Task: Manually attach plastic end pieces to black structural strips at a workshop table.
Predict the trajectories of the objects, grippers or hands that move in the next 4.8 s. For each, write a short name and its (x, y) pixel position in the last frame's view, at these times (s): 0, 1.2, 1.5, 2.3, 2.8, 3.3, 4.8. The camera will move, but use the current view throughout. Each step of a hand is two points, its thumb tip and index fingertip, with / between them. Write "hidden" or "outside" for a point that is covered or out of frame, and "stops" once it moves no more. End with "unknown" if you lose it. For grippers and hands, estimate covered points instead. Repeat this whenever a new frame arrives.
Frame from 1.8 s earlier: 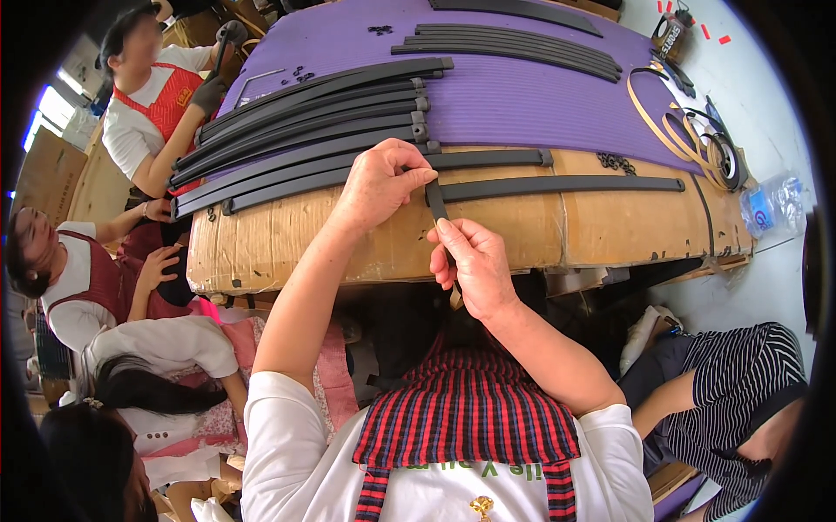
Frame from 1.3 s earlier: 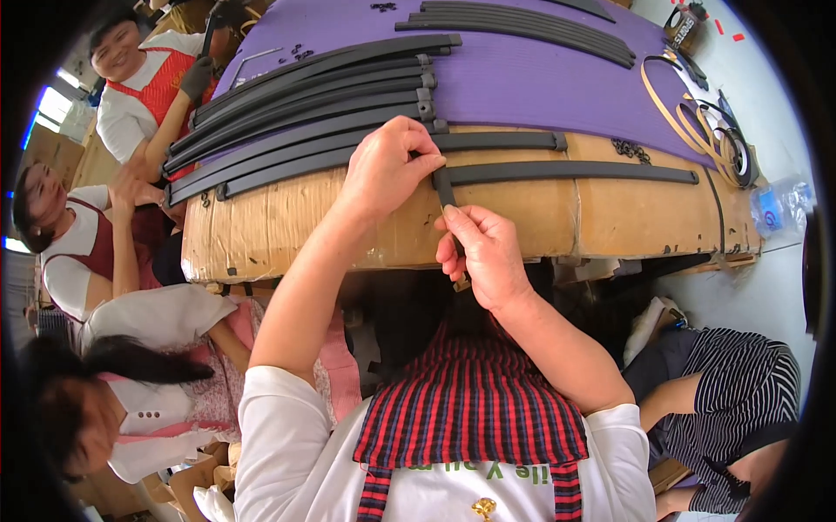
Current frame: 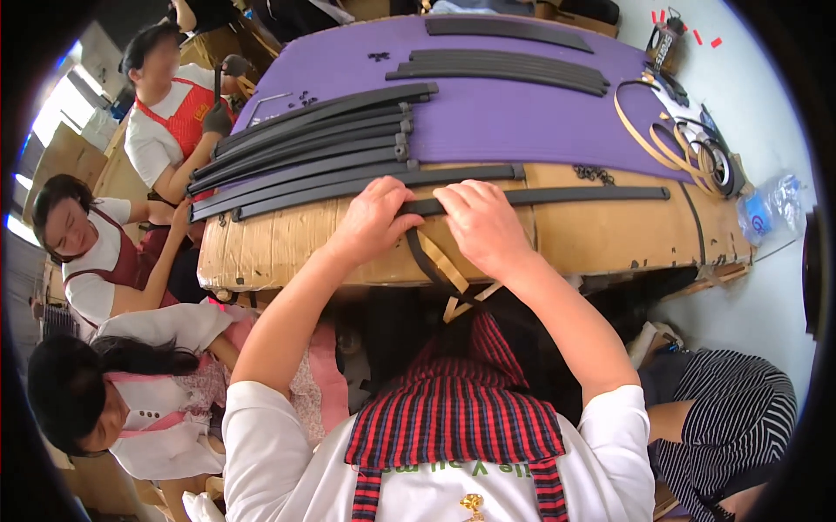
long black strip: (542, 196) (553, 185) (552, 185) (547, 187) (536, 184) (527, 186) (538, 184)
length of black tape with tan backing: (452, 303) (439, 321) (441, 322) (445, 312) (442, 308) (464, 304) (578, 309)
left hand: (418, 221)/(409, 198) (425, 207)/(430, 194) (428, 213)/(421, 192) (419, 211)/(423, 202) (381, 228)/(393, 225) (381, 267)/(396, 228) (418, 214)/(410, 190)
right hand: (450, 220)/(443, 196) (440, 198)/(422, 162) (443, 195)/(423, 163) (435, 201)/(421, 172) (425, 210)/(413, 187) (419, 223)/(417, 204) (630, 237)/(640, 265)

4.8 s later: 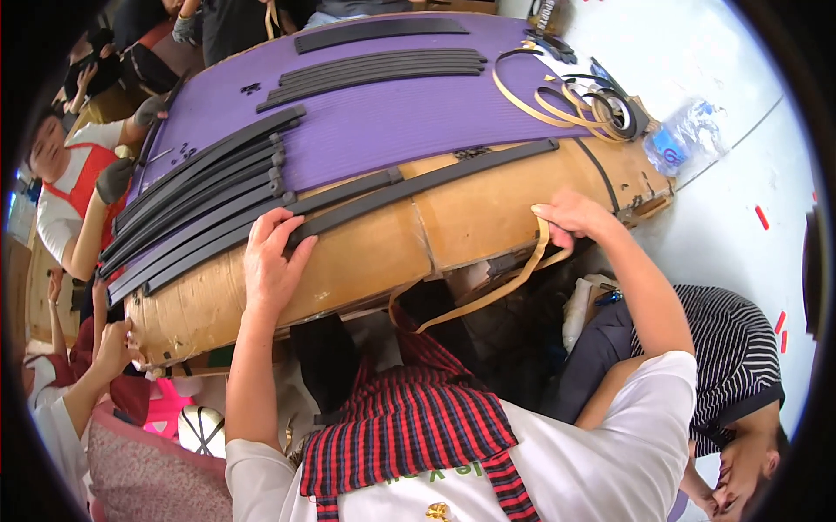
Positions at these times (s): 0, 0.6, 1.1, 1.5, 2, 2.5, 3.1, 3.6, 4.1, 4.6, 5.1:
long black strip: (425, 181) (430, 182) (431, 219) (419, 377) (403, 342) (361, 329) (371, 385) (369, 368) (361, 331) (440, 229) (429, 181)
left hand: (312, 242)/(299, 220) (319, 241)/(306, 220) (212, 257)/(227, 216) (240, 283)/(273, 247) (254, 292)/(276, 259) (286, 275)/(293, 277) (245, 338)/(310, 311) (234, 325)/(290, 266) (244, 279)/(268, 239) (295, 228)/(302, 226) (280, 238)/(284, 229)
right hand: (537, 207)/(554, 233) (366, 221)/(363, 196) (333, 257)/(349, 215) (353, 353)/(355, 352) (343, 323)/(353, 304) (342, 328)/(345, 307) (359, 352)/(355, 378) (369, 343)/(381, 364) (364, 311)/(374, 333) (416, 208)/(420, 234) (427, 212)/(434, 238)

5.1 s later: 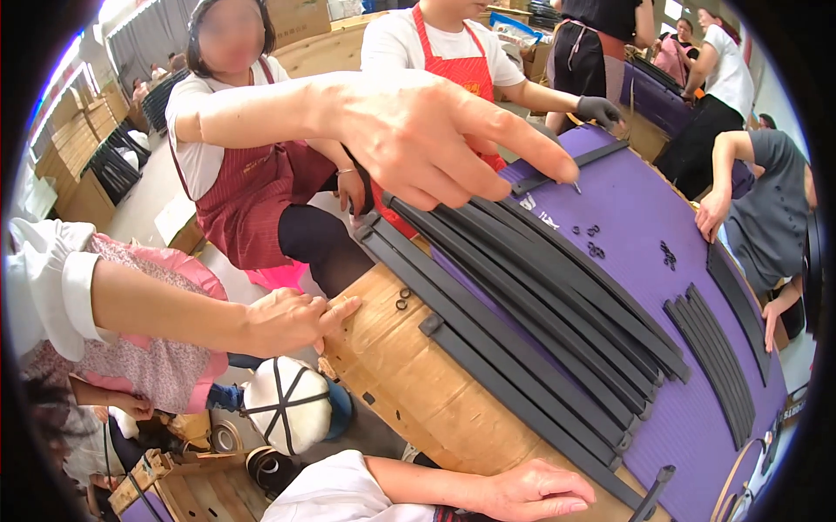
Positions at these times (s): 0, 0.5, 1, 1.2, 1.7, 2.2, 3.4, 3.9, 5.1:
long black strip: (644, 509) outside outside outside (650, 517) outside outside outside (492, 474)
left hand: (582, 507)/(590, 502) (604, 472)/(615, 462) (607, 457)/(609, 454) (602, 472)/(602, 469) (594, 483)/(601, 479) (587, 495)/(597, 491) outside/(591, 520) outside (347, 281)/(387, 318)

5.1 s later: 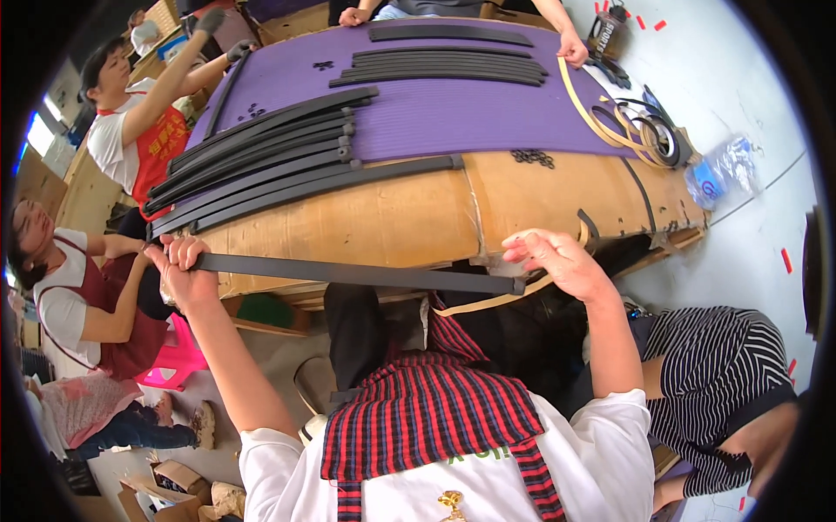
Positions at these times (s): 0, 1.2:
long black strip: (337, 273) (314, 212)
left hand: (144, 250)/(162, 240) (179, 234)/(185, 230)
right hand: (531, 232)/(510, 244) (437, 200)/(441, 183)

